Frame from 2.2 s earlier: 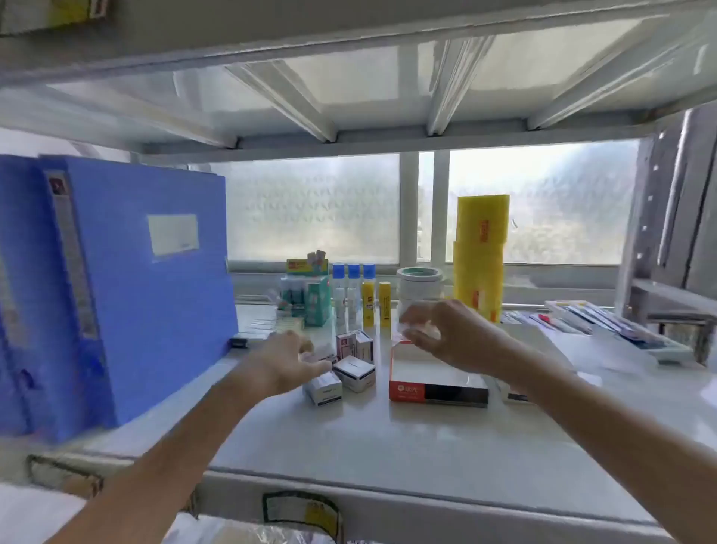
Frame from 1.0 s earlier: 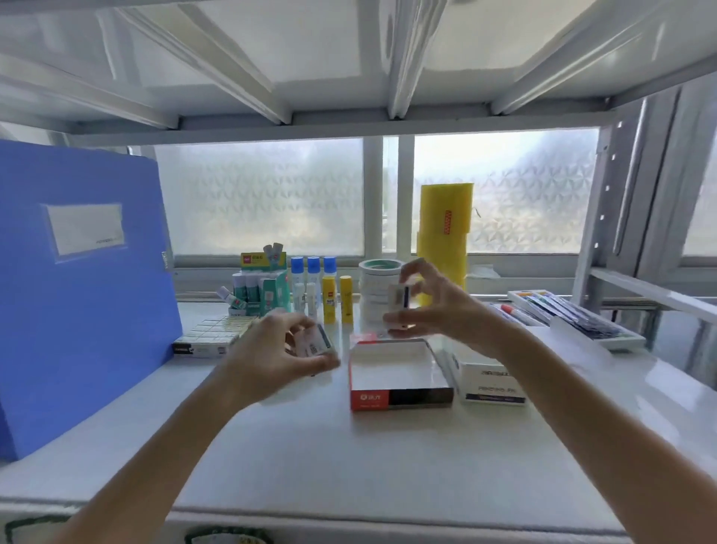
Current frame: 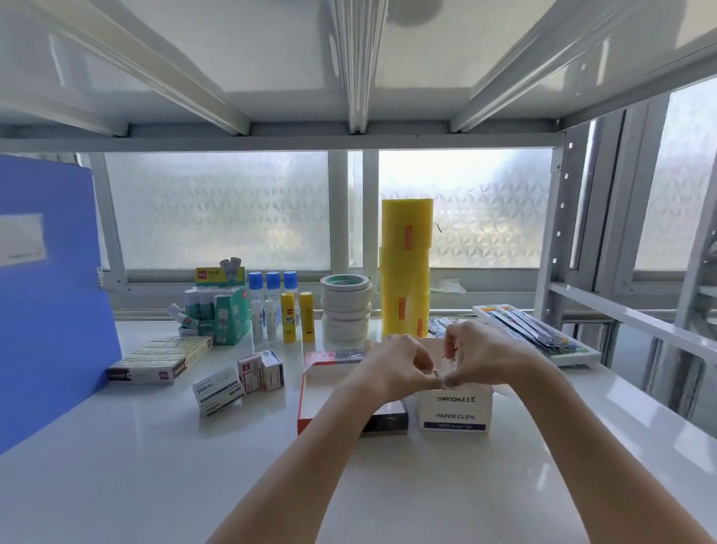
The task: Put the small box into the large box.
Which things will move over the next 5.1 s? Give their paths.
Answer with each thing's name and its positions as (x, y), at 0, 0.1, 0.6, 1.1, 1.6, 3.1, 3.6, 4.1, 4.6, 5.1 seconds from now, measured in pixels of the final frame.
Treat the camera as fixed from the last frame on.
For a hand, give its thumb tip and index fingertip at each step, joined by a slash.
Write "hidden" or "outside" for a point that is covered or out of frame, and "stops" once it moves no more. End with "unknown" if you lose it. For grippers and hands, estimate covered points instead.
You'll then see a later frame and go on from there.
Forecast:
small white paper clip box: (218, 390) (218, 390) (218, 390) (219, 386) (219, 351) (439, 376) stops
small white paper clip box: (270, 369) (270, 369) (270, 369) (270, 368) (322, 321) (421, 353) stops
small red and white staple box: (251, 374) (251, 374) (251, 374) (251, 374) (251, 374) (249, 377) (367, 393) (346, 418) (342, 419) (342, 412)
small red and white staple box: hidden hidden hidden hidden (219, 390) (232, 383) (342, 388) (320, 414) stops
shallow red and black open box: (342, 396) (342, 396) (342, 396) (342, 396) (342, 396) (342, 396) (349, 410) (322, 423) stops
left hand: (449, 380)/(433, 372) (448, 383)/(433, 378) (392, 343)/(383, 325) (228, 406)/(220, 383) (231, 366)/(221, 335) (225, 396)/(237, 386) (357, 409)/(353, 382) (323, 421)/(338, 391) (329, 422)/(343, 390) (337, 426)/(339, 393)
right hand: (444, 379)/(448, 361) (450, 383)/(447, 361) (436, 367)/(453, 371) (269, 397)/(257, 332) (314, 347)/(316, 306) (251, 376)/(245, 360) (368, 382)/(362, 375) (351, 430)/(344, 399) (340, 436)/(342, 398) (341, 426)/(339, 397)

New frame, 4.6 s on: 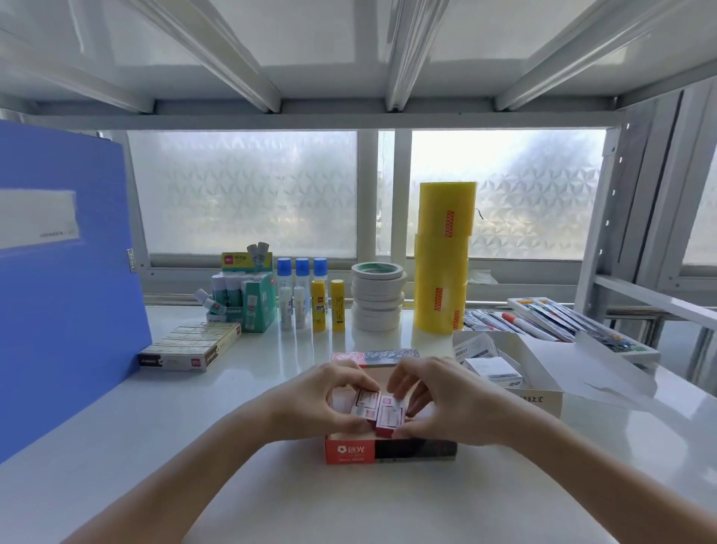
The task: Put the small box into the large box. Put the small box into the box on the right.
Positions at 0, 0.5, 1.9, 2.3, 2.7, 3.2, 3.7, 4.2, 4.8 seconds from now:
small white paper clip box: (494, 371) (494, 371) (494, 371) (494, 371) (494, 371) (494, 371) (492, 368) (490, 365) (481, 340)
small white paper clip box: (475, 348) (475, 348) (475, 348) (475, 348) (475, 348) (475, 348) (492, 349) (506, 350) (520, 316)
left hand: (377, 417)/(388, 382) (386, 421)/(383, 385) (389, 420)/(389, 383) (372, 422)/(376, 370) (370, 417)/(368, 387) (372, 413)/(373, 383) (376, 395)/(372, 359) (507, 357)/(486, 337) (485, 350)/(488, 326)
right hand: (390, 433)/(390, 391) (391, 422)/(386, 390) (398, 416)/(383, 386) (386, 406)/(385, 369) (381, 411)/(375, 375) (386, 410)/(380, 382) (402, 383)/(395, 347) (516, 383)/(497, 353) (515, 344)/(509, 306)

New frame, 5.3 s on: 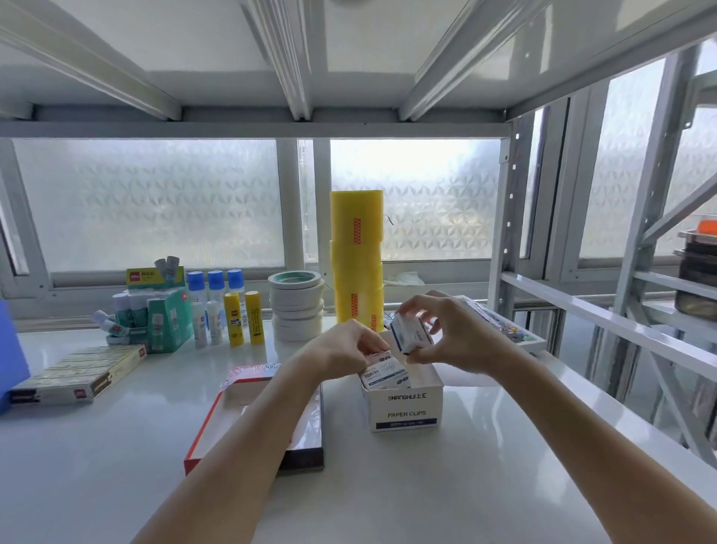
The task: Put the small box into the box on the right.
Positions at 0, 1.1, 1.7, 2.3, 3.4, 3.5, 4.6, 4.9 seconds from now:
small white paper clip box: (409, 333) (408, 332) (387, 339) (378, 347) (414, 336) (413, 337) (414, 340) (419, 327)
left hand: (384, 365)/(392, 355) (394, 361)/(392, 365) (398, 356)/(388, 334) (383, 350)/(380, 336) (380, 377)/(392, 362) (372, 353)/(388, 349) (403, 364)/(387, 355) (375, 363)/(379, 345)
right hand: (407, 361)/(397, 316) (404, 359)/(394, 316) (396, 356)/(379, 321) (391, 383)/(382, 369) (405, 332)/(420, 323) (401, 331)/(415, 316) (401, 354)/(397, 331) (401, 345)/(404, 314)

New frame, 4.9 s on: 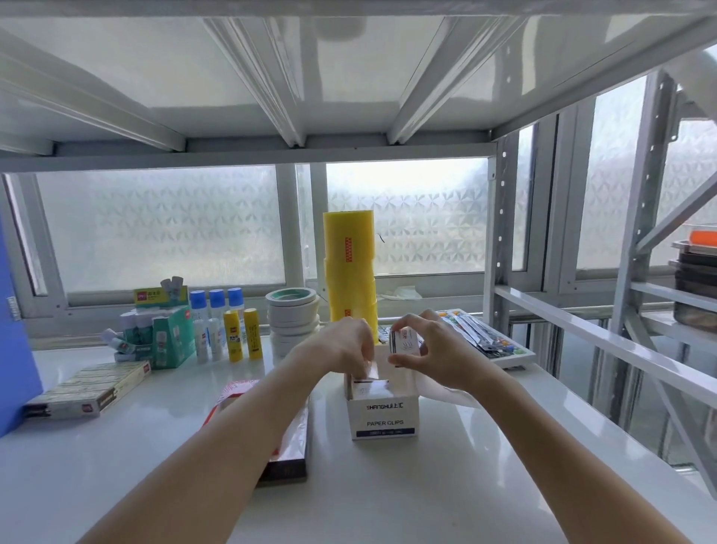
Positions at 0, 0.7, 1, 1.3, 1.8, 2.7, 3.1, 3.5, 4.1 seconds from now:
small white paper clip box: (406, 342) (387, 359) (385, 370) hidden hidden hidden hidden hidden hidden
left hand: (363, 378)/(369, 360) (354, 371)/(361, 371) (355, 371)/(363, 369) (355, 372)/(362, 371) (379, 383)/(372, 392) (344, 371)/(365, 361) (361, 398)/(368, 387) (390, 348)/(375, 336) (369, 360)/(388, 343)
right hand: (386, 360)/(391, 330) (374, 377)/(376, 348) (381, 378)/(380, 355) (374, 368)/(379, 366) (371, 381)/(398, 370) (368, 378)/(387, 358) (380, 382)/(389, 348) (383, 327)/(399, 309) (389, 326)/(409, 315)

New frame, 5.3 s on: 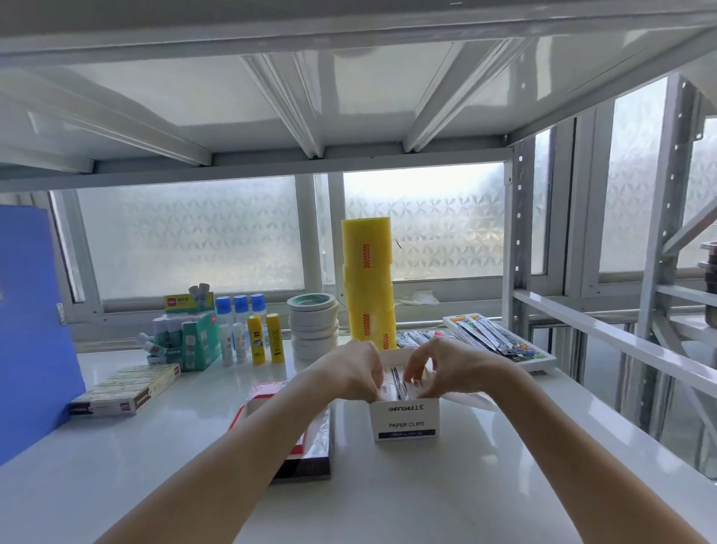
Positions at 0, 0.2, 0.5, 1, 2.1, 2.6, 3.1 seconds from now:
shallow red and black open box: (283, 433) (283, 433) (283, 433) (283, 433) (287, 430) (289, 420) (289, 419)
large white paper clips carton: (404, 407) (404, 407) (404, 407) (404, 407) (372, 421) (365, 414) (365, 413)
left hand: (378, 398)/(380, 384) (380, 396)/(383, 381) (377, 398)/(375, 384) (366, 368)/(361, 357) (276, 463)/(307, 451) (278, 446)/(306, 435) (278, 447)/(306, 436)
right hand: (413, 399)/(403, 381) (408, 402)/(400, 366) (410, 400)/(405, 375) (392, 376)/(400, 377) (365, 451)/(348, 434) (363, 434)/(346, 420) (364, 432)/(348, 417)

